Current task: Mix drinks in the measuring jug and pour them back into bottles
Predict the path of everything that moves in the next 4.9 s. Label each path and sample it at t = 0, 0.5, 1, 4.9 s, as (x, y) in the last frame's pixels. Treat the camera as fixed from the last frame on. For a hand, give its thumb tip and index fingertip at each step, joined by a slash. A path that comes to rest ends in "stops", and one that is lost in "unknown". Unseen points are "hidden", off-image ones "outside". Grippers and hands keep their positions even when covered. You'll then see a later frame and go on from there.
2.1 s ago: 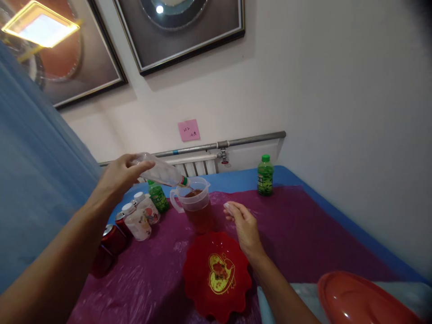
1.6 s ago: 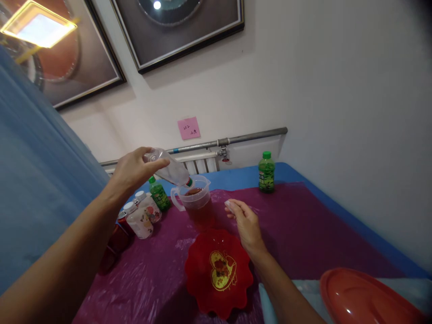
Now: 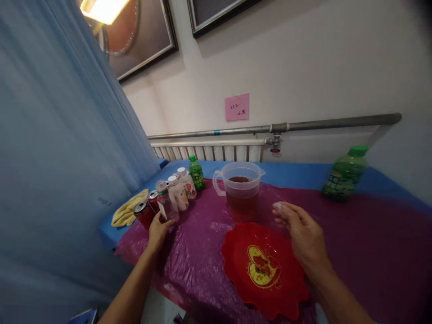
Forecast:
clear plastic bottle with white and green label: (167, 203) (203, 228) (218, 239) (166, 208)
white bottle cap: (277, 206) (255, 208) (248, 214) (156, 190)
green tea bottle: (345, 176) (345, 176) (345, 176) (323, 190)
green bottle cap: (358, 149) (358, 149) (358, 149) (385, 131)
left hand: (174, 218)/(169, 209) (191, 248)/(188, 226) (207, 259)/(203, 232) (219, 265)/(217, 250)
right hand: (280, 203)/(278, 203) (265, 210)/(260, 205) (263, 218)/(257, 208) (323, 184)/(340, 158)

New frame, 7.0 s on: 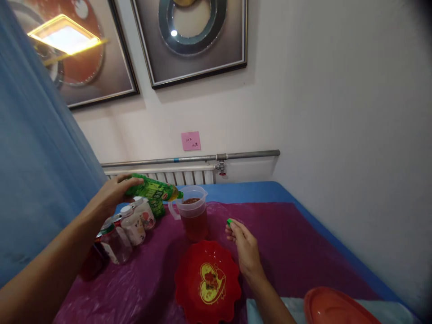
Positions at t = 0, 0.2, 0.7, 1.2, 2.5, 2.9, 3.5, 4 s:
green tea bottle: (154, 189) (161, 183) (174, 181) (174, 179) (163, 223) (176, 272) (178, 281) (177, 284)
green bottle cap: (229, 221) (229, 222) (230, 223) (230, 224) (227, 226) (207, 231) (201, 241) (178, 252)
left hand: (145, 180)/(140, 176) (157, 171)/(149, 166) (175, 166)/(163, 158) (174, 165)/(162, 158) (152, 255)/(155, 232) (156, 315)/(162, 274) (157, 323)/(168, 276) outside/(164, 280)
right hand: (231, 222)/(228, 219) (232, 224)/(228, 220) (233, 225)/(229, 221) (232, 225)/(227, 221) (227, 226)/(226, 224) (209, 234)/(206, 223) (205, 243)/(199, 231) (182, 257)/(174, 243)

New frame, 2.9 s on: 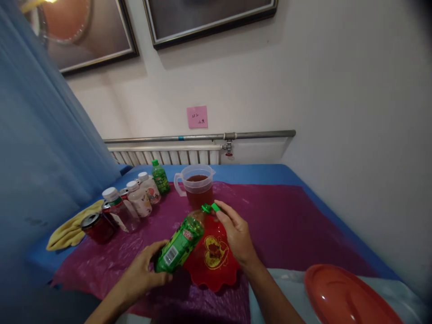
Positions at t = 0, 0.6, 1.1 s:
green tea bottle: (182, 242) (185, 250) (183, 252)
green bottle cap: (215, 208) (210, 216) (187, 226)
left hand: (166, 276)/(170, 243) (167, 282)/(175, 245) (170, 285)/(172, 248)
right hand: (217, 211)/(214, 200) (213, 219)/(207, 207) (191, 231)/(183, 218)

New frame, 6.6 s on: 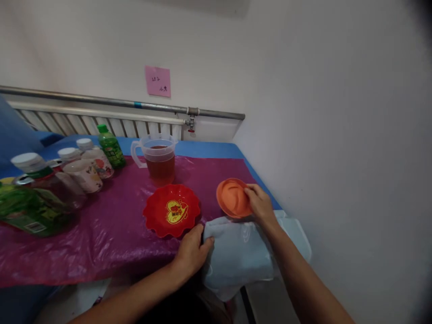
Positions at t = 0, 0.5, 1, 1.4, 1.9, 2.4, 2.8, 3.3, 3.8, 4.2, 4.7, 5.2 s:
orange jug lid: (234, 198) (132, 208) (123, 212) stops
light blue folded cloth: (250, 252) (257, 240) (258, 252) (258, 262) outside (264, 230) (264, 238) (260, 237) (270, 250) (259, 258) (228, 177) (228, 177)
right hand: (247, 189)/(242, 189) (147, 189)/(142, 190) (194, 201)/(191, 186) (293, 236)/(283, 216) (367, 306)/(365, 298) (305, 169)/(319, 155) (263, 218)/(264, 211) (300, 241)/(303, 232) (321, 237)/(312, 229) (251, 200)/(251, 189) (221, 184)/(225, 177) (195, 169)/(192, 169)

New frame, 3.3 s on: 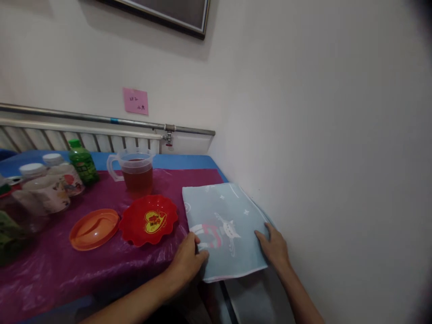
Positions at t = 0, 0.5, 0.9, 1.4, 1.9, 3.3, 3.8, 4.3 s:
light blue folded cloth: (226, 229) (230, 235) (221, 239) (203, 187) stops
left hand: (201, 254)/(198, 245) (205, 255)/(203, 243) (196, 263)/(197, 261) (198, 264)/(198, 256) (75, 237)/(68, 233) (42, 133)/(74, 159) unknown
right hand: (259, 231)/(262, 223) (271, 224)/(266, 219) (218, 200)/(219, 192) (195, 191)/(199, 184) (171, 179)/(169, 180) (201, 157)/(183, 163) (189, 155)/(179, 168) (187, 158)/(177, 171)

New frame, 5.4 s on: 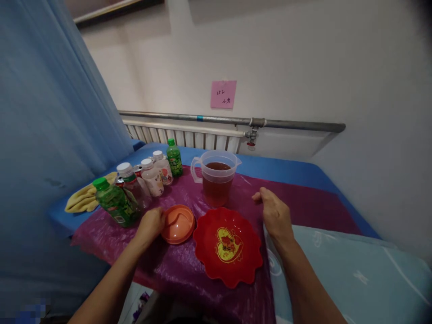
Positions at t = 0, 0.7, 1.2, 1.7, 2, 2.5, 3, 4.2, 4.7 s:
orange jug lid: (178, 224) (208, 205) (239, 205) (254, 190) (244, 137) (217, 157) (220, 155) stops
left hand: (163, 215)/(163, 219) (209, 215)/(202, 217) (210, 196)/(207, 203) (188, 177)/(189, 176) (191, 185)/(192, 183) (195, 186)/(198, 184) (188, 163)/(184, 158) (230, 156)/(226, 156) (227, 159)/(224, 160)
right hand: (263, 187)/(254, 200) (222, 207)/(222, 193) (244, 198)/(235, 193) (261, 183)/(258, 182) (239, 139)/(238, 130) (219, 155)/(209, 151) (278, 175)/(273, 173) (271, 191)/(266, 187) (268, 192)/(263, 188)

